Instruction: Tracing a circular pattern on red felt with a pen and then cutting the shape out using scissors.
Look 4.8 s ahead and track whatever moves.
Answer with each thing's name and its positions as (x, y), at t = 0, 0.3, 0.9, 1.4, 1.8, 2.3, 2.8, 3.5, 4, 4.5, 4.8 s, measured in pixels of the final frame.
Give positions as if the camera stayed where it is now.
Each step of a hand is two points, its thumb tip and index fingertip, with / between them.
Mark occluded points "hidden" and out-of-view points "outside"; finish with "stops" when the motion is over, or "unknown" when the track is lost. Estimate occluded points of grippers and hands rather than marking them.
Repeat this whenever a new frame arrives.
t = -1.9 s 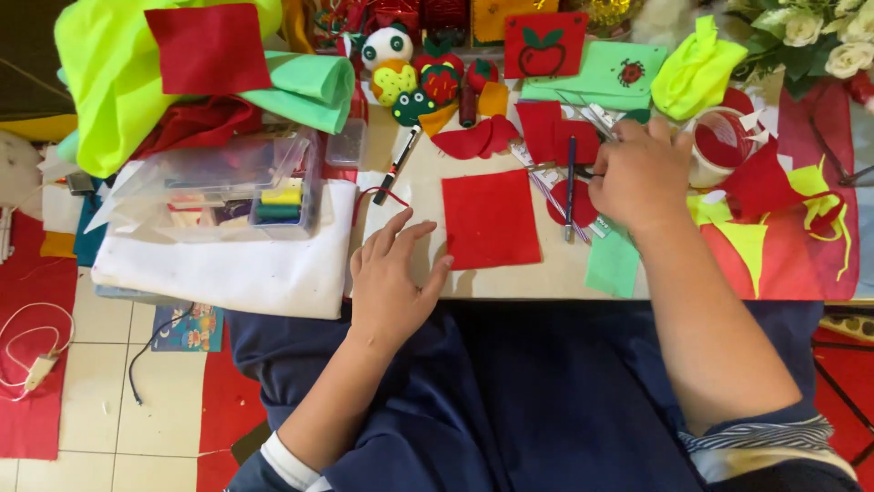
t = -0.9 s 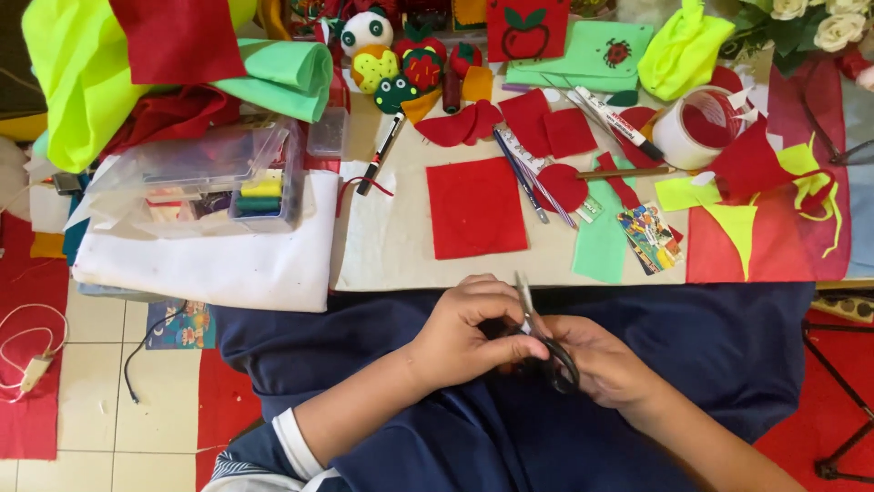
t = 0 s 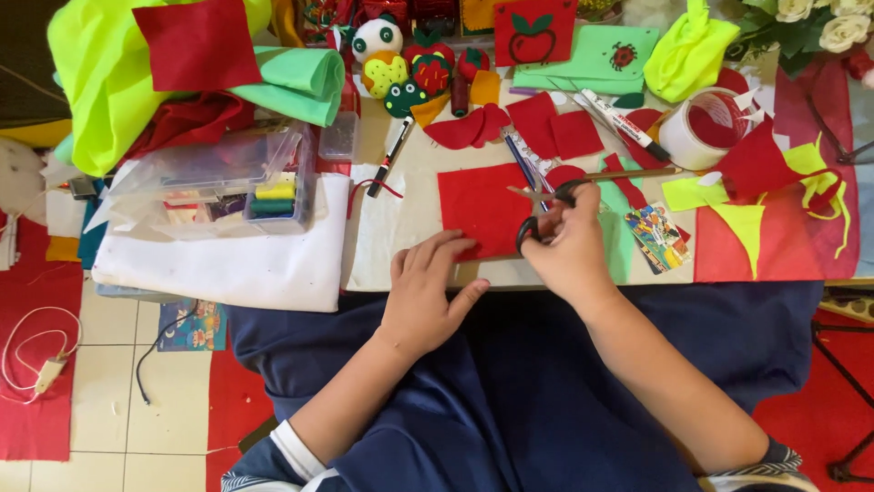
black-handled scissors: (546, 208) (600, 230) (679, 257) (673, 266) (720, 273) (783, 317) (594, 392) (589, 376) (599, 433) (602, 482) (625, 405)
red felt square with traced circle: (486, 210) (507, 234) (511, 241) (505, 249) (511, 241) (493, 195) (500, 216) (488, 209) (434, 195) (511, 209) (470, 205)
left hand: (488, 280)/(471, 242) (442, 272)/(448, 251) (506, 329)/(513, 259) (495, 310)/(492, 264) (508, 316)/(497, 250) (515, 323)/(450, 223) (539, 351)/(463, 280) (528, 337)/(442, 264) (545, 369)/(359, 239) (543, 388)/(412, 223) (501, 353)/(415, 232)
right hand: (525, 234)/(557, 198) (551, 250)/(606, 206) (591, 282)/(670, 231) (573, 278)/(655, 239) (594, 282)/(694, 224) (694, 356)/(742, 188) (545, 435)/(542, 352) (541, 413)/(561, 382) outside/(514, 385) outside/(581, 481) (600, 464)/(547, 348)

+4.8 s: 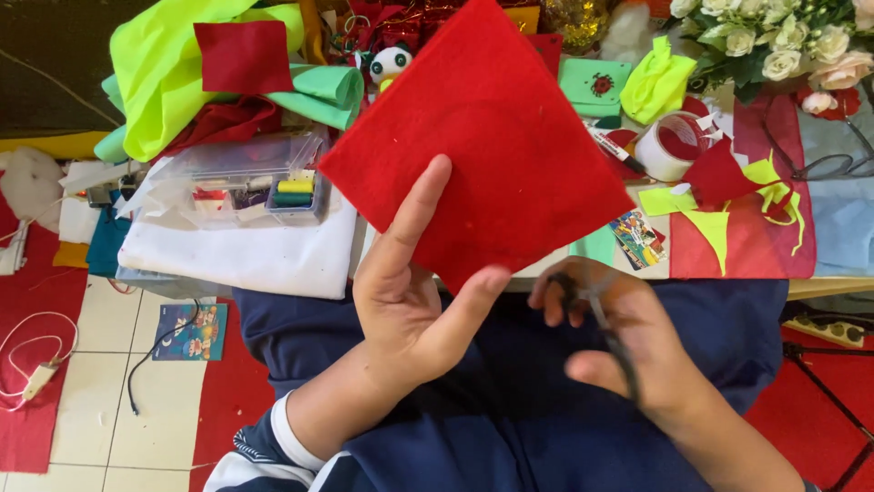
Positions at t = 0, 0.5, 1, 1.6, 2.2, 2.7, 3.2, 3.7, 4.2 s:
black-handled scissors: (598, 321) (566, 310) (582, 250) (705, 63) (690, 64) (668, 122) (679, 121) (690, 131) (703, 131)
red felt square with traced circle: (475, 148) (502, 168) (464, 146) (493, 209) stops
neon yellow drawstring pouch: (655, 82) (655, 82) (655, 82) (652, 80) (574, 70) (593, 71) (582, 94) (584, 117) (588, 134)
left hand: (497, 271)/(432, 171) (527, 259)/(468, 182) (490, 224)/(432, 152) (457, 221)/(443, 166) (553, 102)/(557, 76) (495, 92)/(516, 61) (531, 124)/(523, 113) (555, 142)/(547, 109) (519, 109)/(510, 50)
right hand: (578, 368)/(536, 300) (530, 337)/(527, 312) (537, 286)/(567, 217) (681, 85)/(745, 50) (602, 87)/(679, 34) (599, 116)/(691, 92) (584, 124)/(658, 95) (596, 147)/(689, 93) (617, 150)/(684, 98)

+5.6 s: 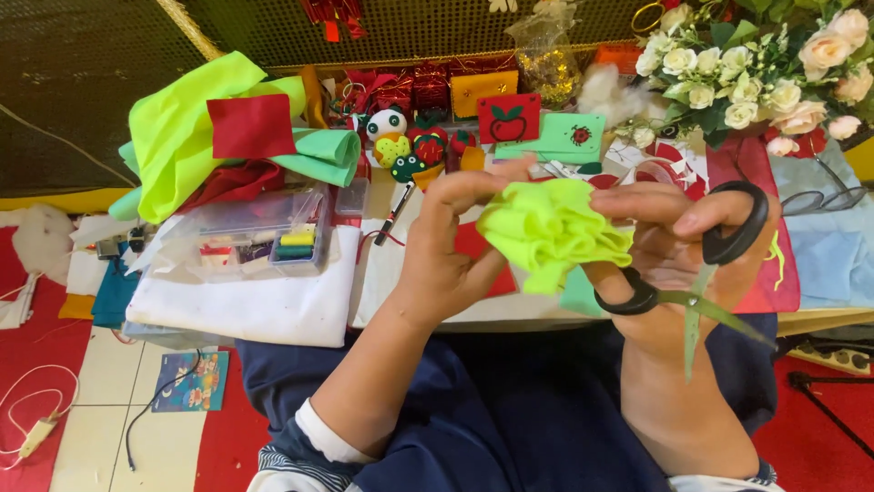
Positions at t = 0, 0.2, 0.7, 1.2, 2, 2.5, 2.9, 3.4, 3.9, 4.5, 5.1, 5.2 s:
black-handled scissors: (694, 280) (694, 291) (677, 243) (675, 255) (687, 234) (705, 233) (666, 199) (698, 178) (633, 203) (677, 203) (718, 203) (711, 212)
neon yellow drawstring pouch: (549, 227) (560, 223) (546, 218) (557, 218) (582, 216) (578, 215) (541, 224) (480, 199) (526, 190) (554, 179) (589, 163) (578, 176)
left hand: (516, 227)/(501, 192) (515, 257)/(514, 195) (515, 231)/(489, 203) (555, 252)/(533, 216) (522, 280)/(504, 278) (528, 246)/(513, 194) (504, 230)/(502, 211) (447, 210)/(445, 187) (482, 208)/(476, 200) (512, 239)/(511, 232) (511, 303)/(502, 270) (477, 249)/(489, 215)
right hand: (597, 260)/(677, 231) (608, 255)/(770, 220) (574, 233)/(654, 202) (573, 241)/(657, 207) (605, 213)/(686, 193) (612, 212)/(693, 186) (596, 186)/(670, 169) (645, 164)/(687, 158) (552, 199)/(636, 180) (594, 187)/(681, 165) (643, 185)/(760, 148) (692, 193)/(710, 177)

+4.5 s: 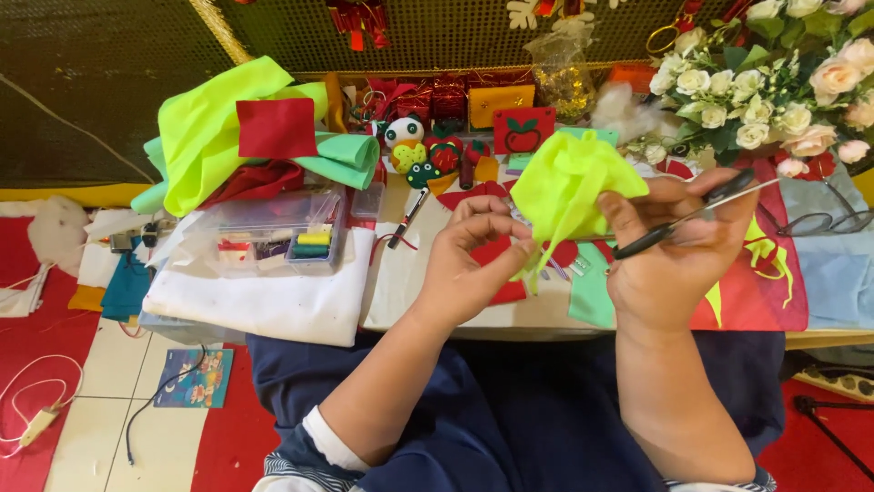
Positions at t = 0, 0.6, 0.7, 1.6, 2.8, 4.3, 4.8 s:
black-handled scissors: (694, 215) (733, 217) (728, 223) (697, 252) (544, 219) stops
neon yellow drawstring pouch: (574, 187) (607, 173) (598, 185) (543, 251) (531, 285) stops
left hand: (529, 244)/(528, 237) (525, 308)/(515, 275) (494, 253)/(507, 220) (510, 240)/(515, 242) (516, 259)/(511, 257) (462, 337)/(457, 330) (421, 286)/(436, 302)
right hand: (612, 197)/(699, 178) (659, 198)/(776, 165) (710, 204)/(728, 190) (627, 313)/(633, 224) (522, 273)/(534, 237) (555, 245)/(568, 251) (577, 234)/(579, 238)

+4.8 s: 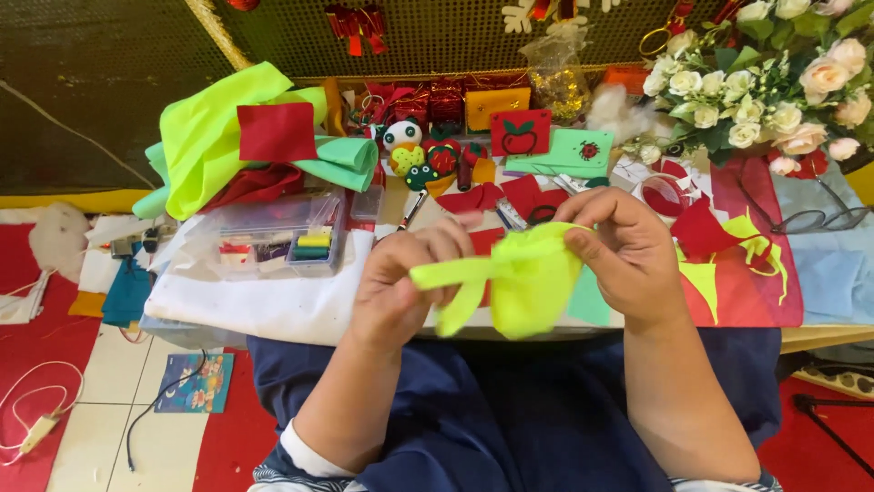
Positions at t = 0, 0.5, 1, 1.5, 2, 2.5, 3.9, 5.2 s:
neon yellow drawstring pouch: (533, 280) (536, 300) (507, 329) (505, 279) (526, 220) (543, 215) (547, 226) (519, 210)
left hand: (420, 281)/(435, 298) (520, 322)/(518, 291) (493, 284)/(500, 286) (510, 346)/(471, 320) (488, 217)/(492, 216) (504, 219)/(507, 216) (490, 229)/(477, 236) (494, 237)/(507, 181)
right hand: (573, 231)/(576, 236) (574, 264)/(563, 257) (537, 367)/(532, 306) (510, 352)/(532, 290) (540, 257)/(548, 240) (582, 216)/(600, 216) (601, 226)/(612, 244) (541, 241)/(542, 194)

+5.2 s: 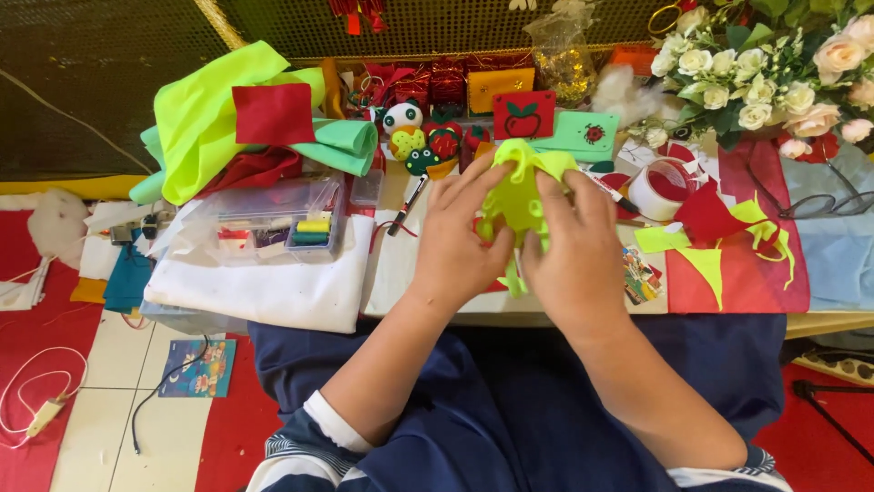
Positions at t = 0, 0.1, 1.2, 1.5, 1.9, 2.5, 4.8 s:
neon yellow drawstring pouch: (520, 194) (523, 190) (543, 177) (546, 164) (507, 206) (542, 195) hidden
left hand: (495, 222)/(508, 164) (505, 227)/(512, 160) (502, 217)/(479, 189) (497, 204)/(509, 208) (483, 236)/(474, 231) (503, 248)/(469, 198) (445, 279)/(446, 271)
right hand: (543, 227)/(545, 178) (541, 230)/(546, 176) (584, 204)/(585, 176) (566, 221)/(599, 159) (535, 233)/(550, 184) (578, 187)/(626, 180) unknown

